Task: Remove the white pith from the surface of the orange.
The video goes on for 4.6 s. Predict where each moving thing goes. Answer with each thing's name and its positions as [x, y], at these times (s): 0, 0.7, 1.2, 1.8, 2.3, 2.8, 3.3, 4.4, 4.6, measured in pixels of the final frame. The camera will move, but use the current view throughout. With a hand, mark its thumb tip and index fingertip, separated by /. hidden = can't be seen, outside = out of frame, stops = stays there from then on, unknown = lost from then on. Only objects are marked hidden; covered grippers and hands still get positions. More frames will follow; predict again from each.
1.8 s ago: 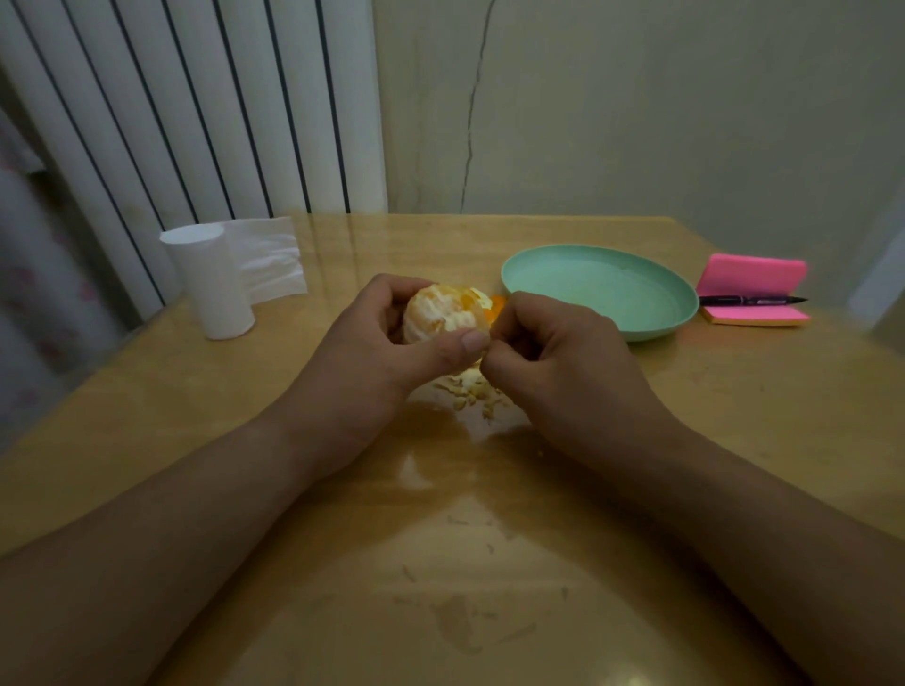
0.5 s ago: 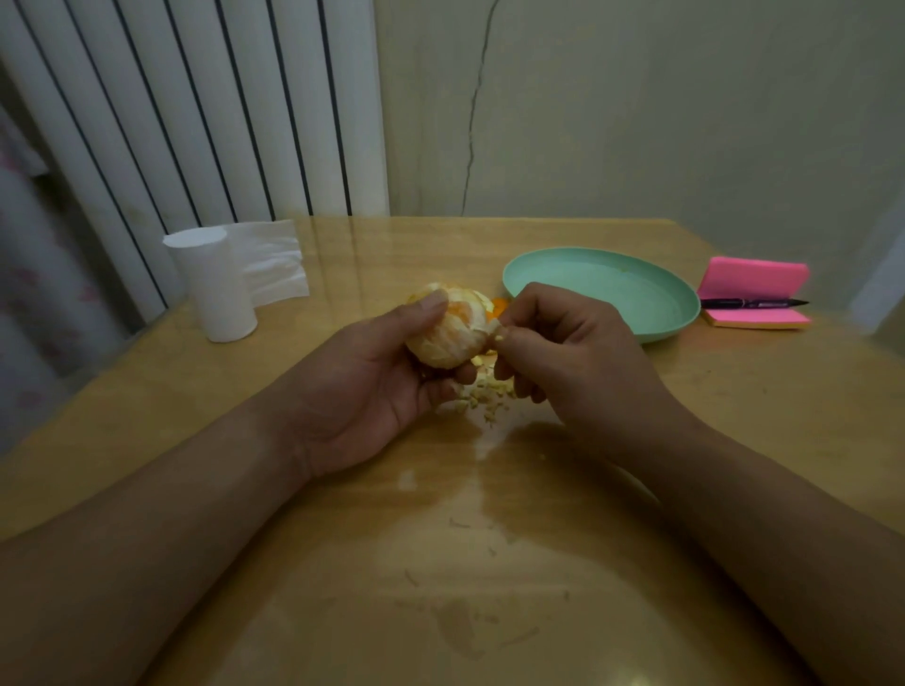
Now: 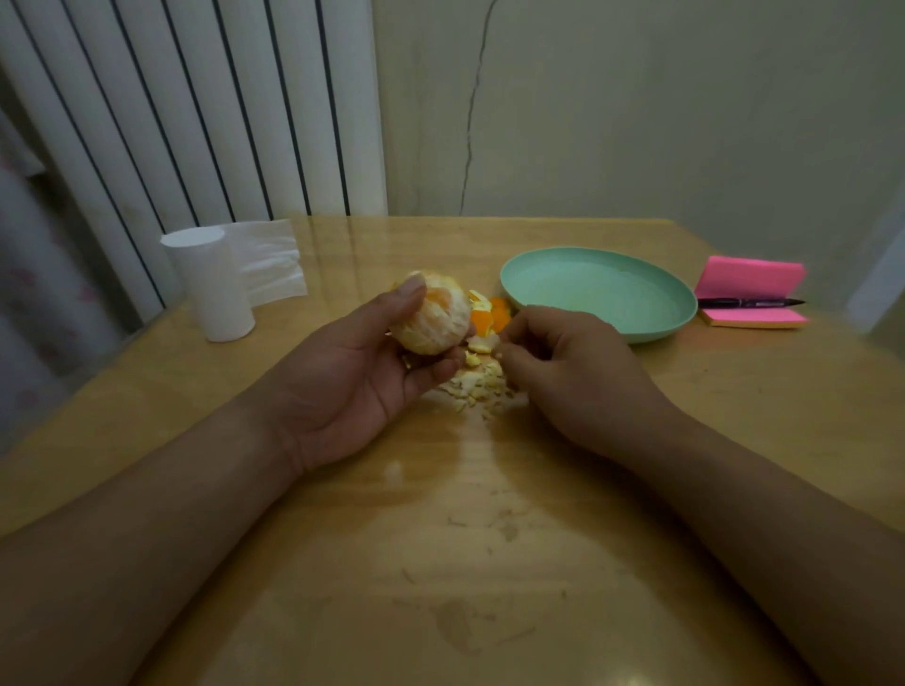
peeled orange: [430, 314] [420, 328] [443, 336] [441, 338] [437, 333] [448, 332] [438, 329] [454, 336] [454, 332]
left hand: [422, 288]/[452, 298] [416, 316]/[442, 311] [440, 340]/[469, 323] [461, 346]/[448, 312] [467, 344]/[447, 313] [469, 341]/[455, 308] [458, 335]/[443, 308] [466, 354]/[460, 309] [454, 341]/[466, 313]
right hand: [506, 349]/[501, 357] [492, 350]/[504, 358] [468, 344]/[479, 335] [480, 344]/[490, 350] [476, 345]/[478, 337] [488, 335]/[503, 342] [484, 343]/[489, 335] [483, 348]/[508, 356] [506, 340]/[508, 349]

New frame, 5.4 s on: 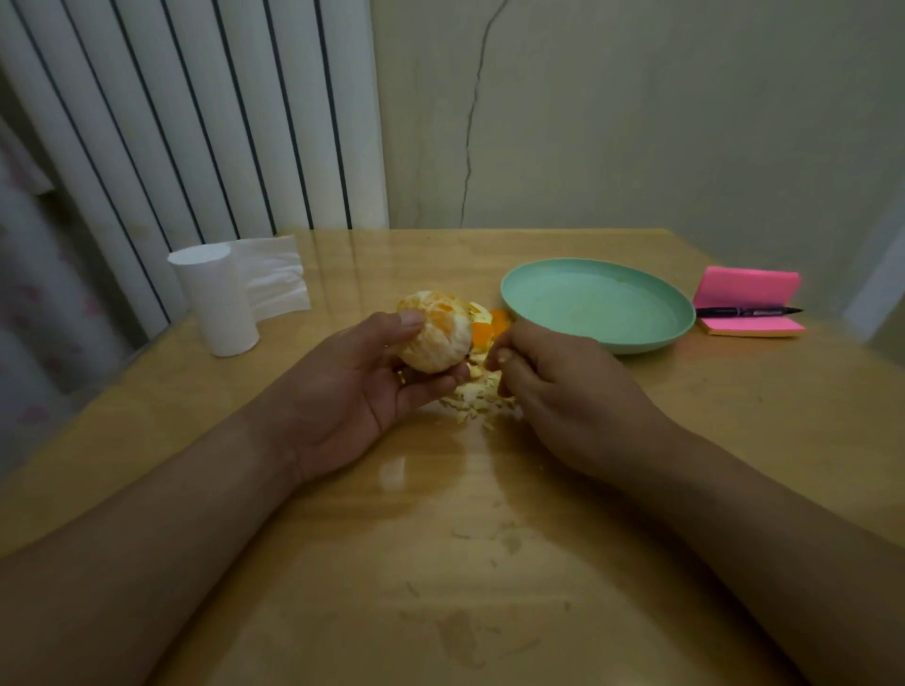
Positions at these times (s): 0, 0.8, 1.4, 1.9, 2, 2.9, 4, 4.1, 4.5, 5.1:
peeled orange: [433, 334] [441, 344] [451, 340] [438, 339] [435, 342] [445, 337] [450, 334] [447, 334] [439, 330] [456, 328]
left hand: [418, 322]/[451, 330] [444, 351]/[439, 329] [449, 336]/[458, 333] [423, 336]/[461, 334] [420, 337]/[461, 333] [446, 340]/[451, 322] [438, 332]/[467, 333] [440, 329]/[468, 331] [439, 337]/[454, 326] [476, 356]/[447, 306]
right hand: [502, 349]/[495, 371] [482, 356]/[481, 362] [495, 346]/[498, 361] [473, 351]/[482, 342] [470, 355]/[482, 343] [483, 338]/[487, 349] [486, 333]/[493, 348] [487, 334]/[495, 348] [484, 341]/[486, 357] [489, 352]/[494, 367]

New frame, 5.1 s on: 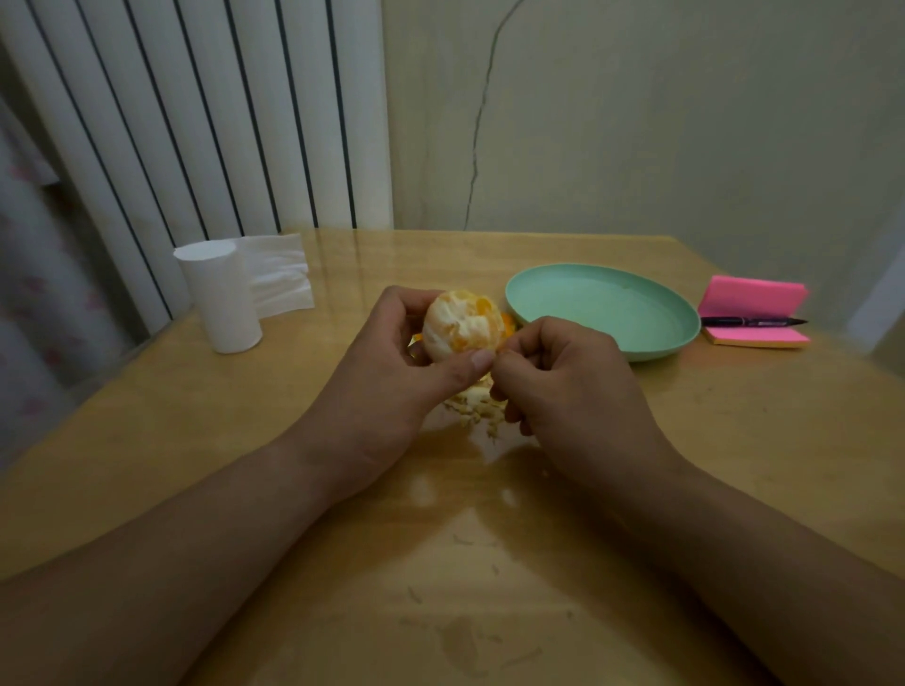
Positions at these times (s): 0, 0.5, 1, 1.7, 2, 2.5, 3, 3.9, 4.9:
peeled orange: [462, 331] [464, 335] [455, 325] [439, 330] [450, 337] [454, 335] [451, 333] [456, 341] [441, 328]
left hand: [481, 360]/[453, 309] [467, 342]/[459, 321] [442, 312]/[475, 319] [428, 311]/[462, 323] [442, 326]/[470, 329] [456, 332]/[462, 330] [435, 311]/[476, 330] [452, 322]/[466, 342] [431, 309]/[456, 323]
right hand: [494, 356]/[499, 371] [500, 352]/[508, 365] [519, 339]/[519, 353] [495, 349]/[501, 340] [491, 337]/[495, 343] [495, 340]/[497, 341] [515, 331]/[518, 333] [489, 349]/[504, 355] [511, 338]/[492, 336]

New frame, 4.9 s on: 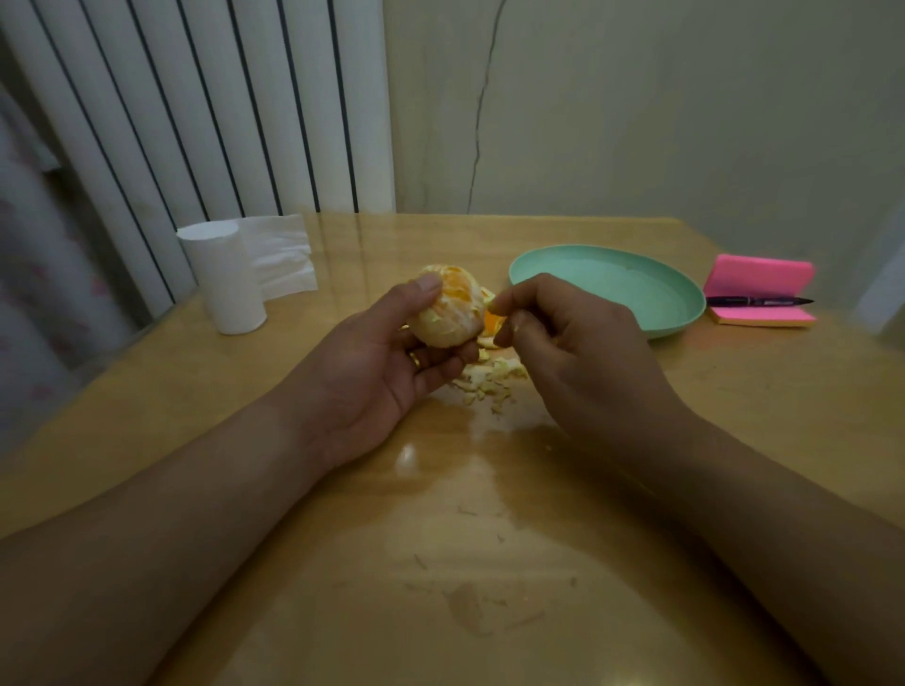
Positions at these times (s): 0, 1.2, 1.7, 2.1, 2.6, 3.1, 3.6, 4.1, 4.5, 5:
peeled orange: [445, 306] [466, 310] [463, 309] [462, 305] [444, 298] [449, 308] [459, 312] [450, 295] [446, 305] [441, 301]
left hand: [435, 285]/[461, 300] [465, 296]/[477, 310] [450, 292]/[483, 301] [445, 284]/[486, 296] [426, 269]/[478, 298] [442, 289]/[474, 305] [447, 288]/[486, 304] [427, 265]/[483, 294] [437, 281]/[468, 292] [429, 273]/[467, 301]
right hand: [515, 314]/[497, 313] [492, 329]/[512, 333] [510, 331]/[516, 332] [510, 330]/[519, 330] [511, 335]/[503, 345] [497, 318]/[495, 339] [515, 326]/[516, 341] [522, 318]/[524, 332] [503, 335]/[510, 350] [497, 343]/[511, 349]

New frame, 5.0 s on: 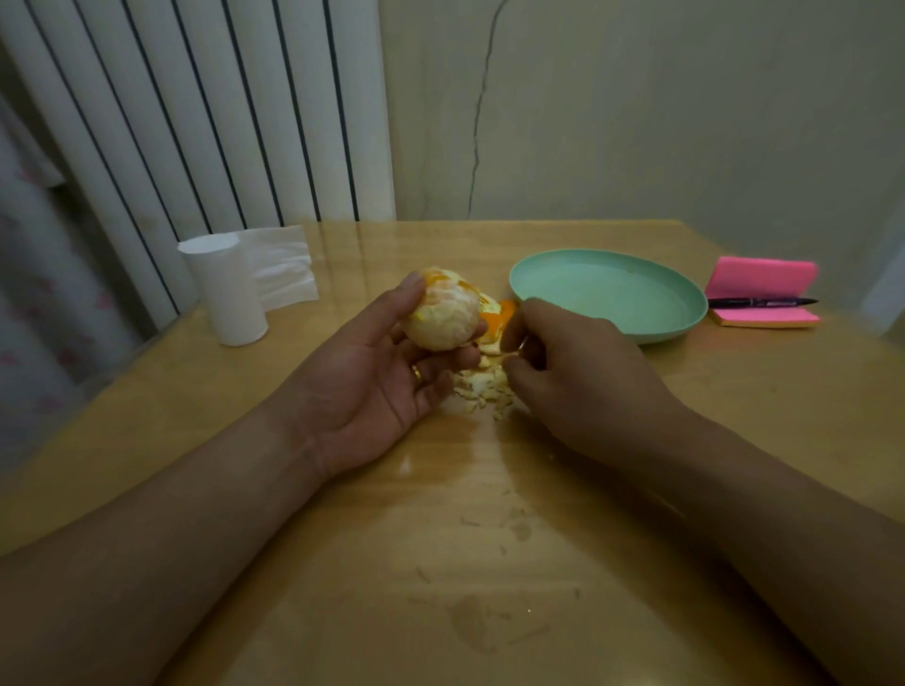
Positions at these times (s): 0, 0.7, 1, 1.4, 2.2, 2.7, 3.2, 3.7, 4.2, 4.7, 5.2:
peeled orange: [440, 310] [454, 323] [454, 327] [464, 326] [457, 323] [465, 323] [455, 326] [463, 328] [458, 332] [466, 330] [457, 328]
left hand: [427, 282]/[465, 310] [454, 319]/[464, 300] [460, 326]/[463, 305] [470, 335]/[471, 305] [475, 353]/[458, 273] [480, 337]/[470, 297] [466, 333]/[461, 305] [473, 332]/[476, 311] [463, 327]/[479, 327] [473, 323]/[486, 323] [455, 320]/[474, 323]
right hand: [496, 351]/[511, 357] [494, 322]/[496, 311] [493, 330]/[500, 327] [506, 324]/[517, 327] [498, 332]/[496, 329] [519, 325]/[522, 328] [496, 333]/[496, 323] [502, 330]/[514, 329] [494, 334]/[503, 334] [504, 330]/[514, 332] [513, 325]/[508, 327]

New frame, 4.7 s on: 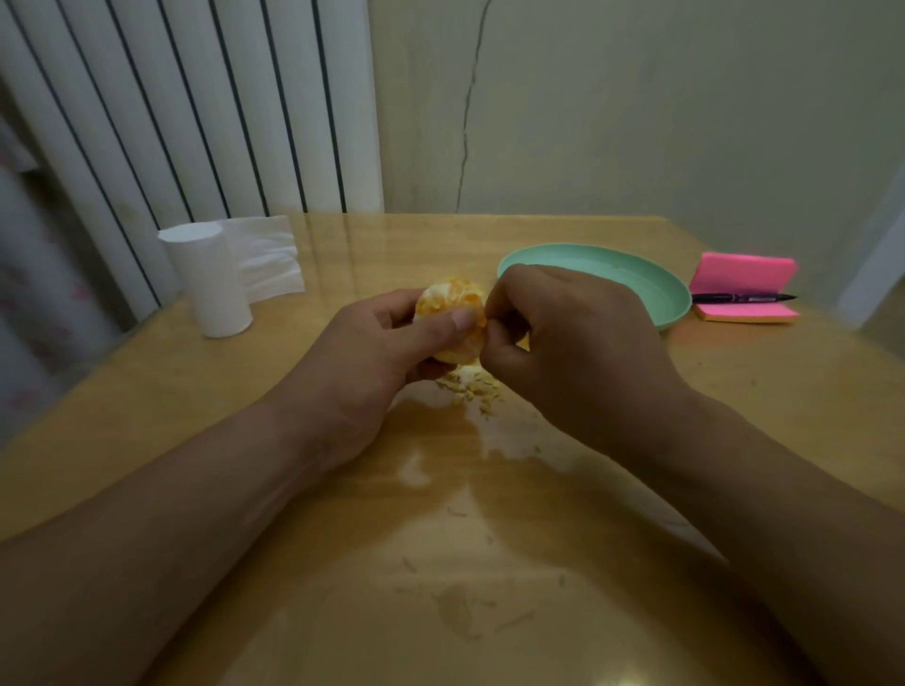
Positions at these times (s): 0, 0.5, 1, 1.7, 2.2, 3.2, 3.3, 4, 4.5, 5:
peeled orange: [454, 321] [445, 320] [447, 320] [443, 313] [450, 320] [436, 308] [435, 310] [444, 315] [450, 317] [451, 318]
left hand: [461, 315]/[474, 315] [443, 311]/[462, 314] [459, 331]/[454, 292] [447, 322]/[450, 293] [458, 332]/[460, 292] [421, 298]/[457, 299] [418, 300]/[453, 304] [454, 311]/[449, 299] [447, 303]/[455, 306] [438, 306]/[476, 301]
right hand: [492, 321]/[502, 324] [501, 316]/[496, 319] [489, 321]/[492, 334] [492, 312]/[491, 321] [493, 323]/[498, 327] [519, 324]/[490, 328] [506, 323]/[486, 336] [483, 321]/[496, 323] [489, 325]/[498, 321] [491, 323]/[500, 320]

